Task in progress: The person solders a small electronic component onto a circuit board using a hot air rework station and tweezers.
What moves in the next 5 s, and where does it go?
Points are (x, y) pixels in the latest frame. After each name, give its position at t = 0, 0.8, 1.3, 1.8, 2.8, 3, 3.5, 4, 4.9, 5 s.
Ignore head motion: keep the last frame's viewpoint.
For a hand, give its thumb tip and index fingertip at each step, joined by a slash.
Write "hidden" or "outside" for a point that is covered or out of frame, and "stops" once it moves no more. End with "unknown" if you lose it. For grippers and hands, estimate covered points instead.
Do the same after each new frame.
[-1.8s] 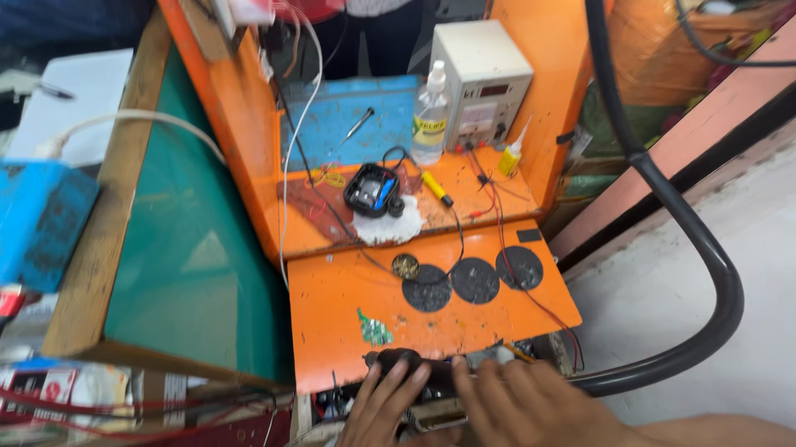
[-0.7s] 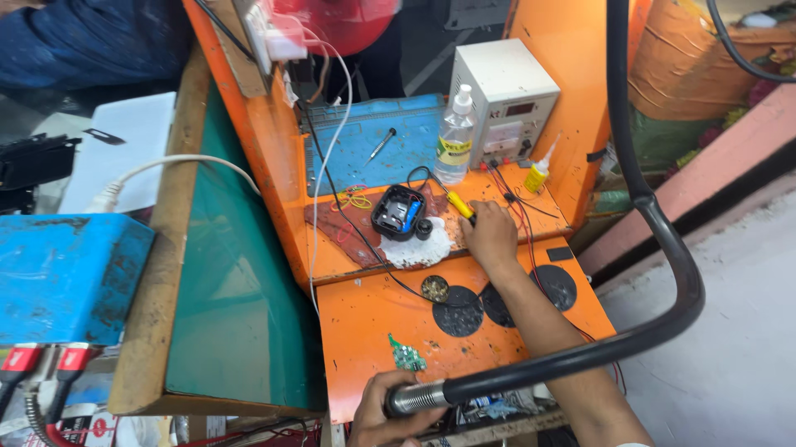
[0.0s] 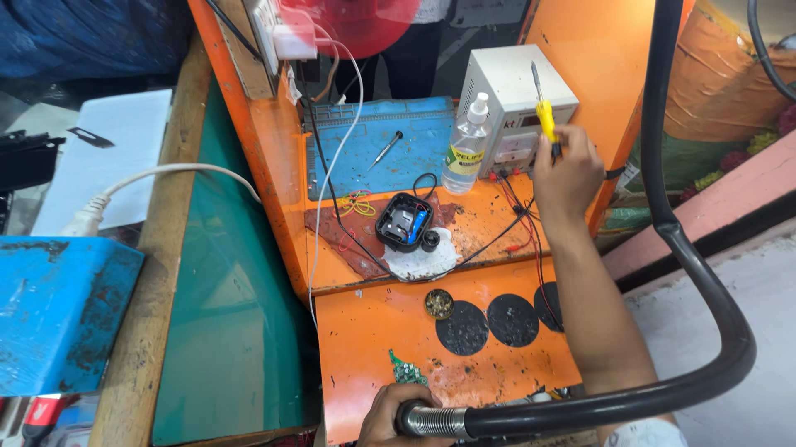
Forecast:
black hot air gun handpiece with hose: (410, 418) (423, 402) (424, 388) (414, 361) (400, 304) (401, 303) (400, 301) (402, 298) (388, 298) (389, 298)
yellow soldering iron: (546, 119) (534, 79) hidden hidden hidden hidden hidden hidden hidden hidden
metal tweezers: hidden hidden (469, 424) (476, 434) (436, 377) (437, 371) (433, 393) (412, 390) (479, 361) (479, 358)
small green circuit board: (405, 371) (405, 371) (405, 371) (405, 371) (405, 371) (405, 357) stops
left hand: (451, 437)/(427, 397) (457, 438)/(465, 416) outside/(458, 386) (393, 393)/(433, 326) (402, 299)/(418, 267) (403, 297)/(417, 268) (405, 298)/(378, 250) (402, 297)/(393, 260) (385, 292)/(381, 256) (383, 293)/(380, 256)
right hand: (545, 137)/(556, 135) (518, 335)/(529, 338) outside/(471, 440) (475, 411)/(472, 409) (424, 377)/(429, 367) (426, 372)/(430, 363) (417, 387)/(428, 379) (409, 382)/(415, 361) (459, 367)/(458, 359) (459, 363)/(455, 354)

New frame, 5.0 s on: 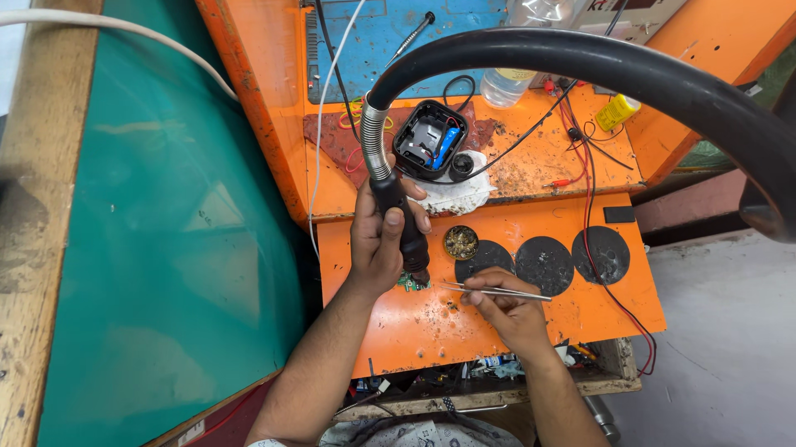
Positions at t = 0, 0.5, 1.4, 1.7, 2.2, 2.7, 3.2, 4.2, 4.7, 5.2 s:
metal tweezers: (498, 292) (500, 284) (503, 262) (501, 260) (500, 261) (501, 262) (496, 263) (500, 315) (473, 315) (472, 316)
right hand: (474, 295)/(470, 285) (480, 290)/(485, 276) (477, 255)/(484, 246) (477, 252)/(484, 245) (474, 253)/(481, 246) (479, 254)/(487, 248) (471, 256)/(480, 251) (467, 305)/(474, 303) (456, 310)/(464, 308) (455, 310)/(463, 310)

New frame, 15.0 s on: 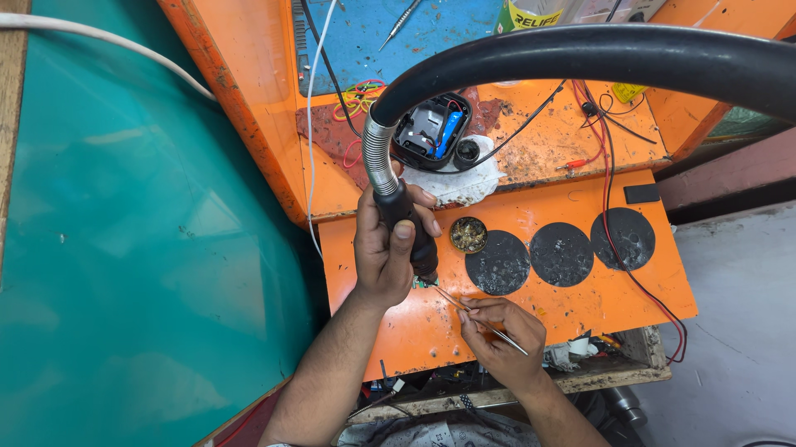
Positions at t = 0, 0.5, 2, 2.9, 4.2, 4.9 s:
metal tweezers: (481, 320) (481, 320) (481, 320) (481, 320) (480, 323) (499, 320)

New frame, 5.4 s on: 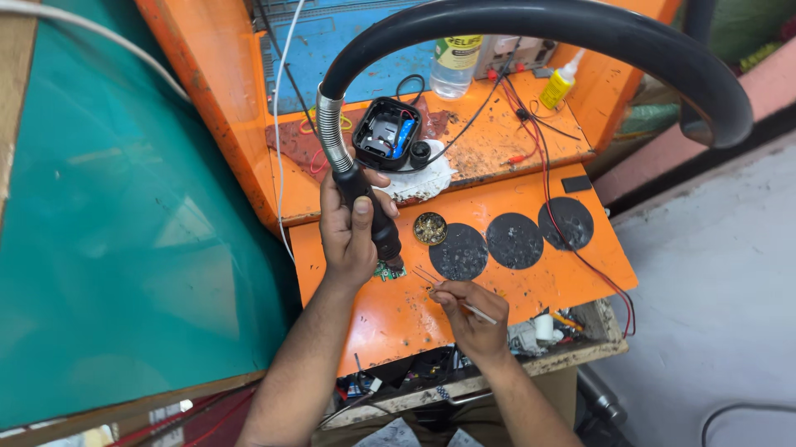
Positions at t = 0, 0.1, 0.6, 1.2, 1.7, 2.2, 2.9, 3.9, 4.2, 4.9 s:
black hot air gun handpiece with hose: (369, 211) (371, 213) (355, 197) (348, 213) (359, 221) (349, 227) (356, 237) (338, 213) (349, 211) (351, 208)
metal tweezers: (458, 297) (454, 303) (441, 296) (467, 271) (457, 284) (467, 271) (451, 289) (435, 290) (431, 315) (419, 325)
left hand: (363, 201)/(349, 154) (365, 198)/(355, 153) (351, 185)/(350, 144) (340, 200)/(331, 157) (354, 210)/(349, 162) (336, 211)/(341, 178) (346, 220)/(345, 178) (326, 193)/(333, 156) (341, 182)/(346, 146) (339, 194)/(342, 151)
right hand: (439, 293)/(439, 287) (435, 297)/(438, 290) (427, 291)/(423, 284) (450, 268)/(454, 254) (444, 283)/(446, 265) (452, 278)/(463, 252) (432, 293)/(446, 261) (428, 294)/(421, 273) (416, 308)/(411, 295) (407, 323)/(401, 301)

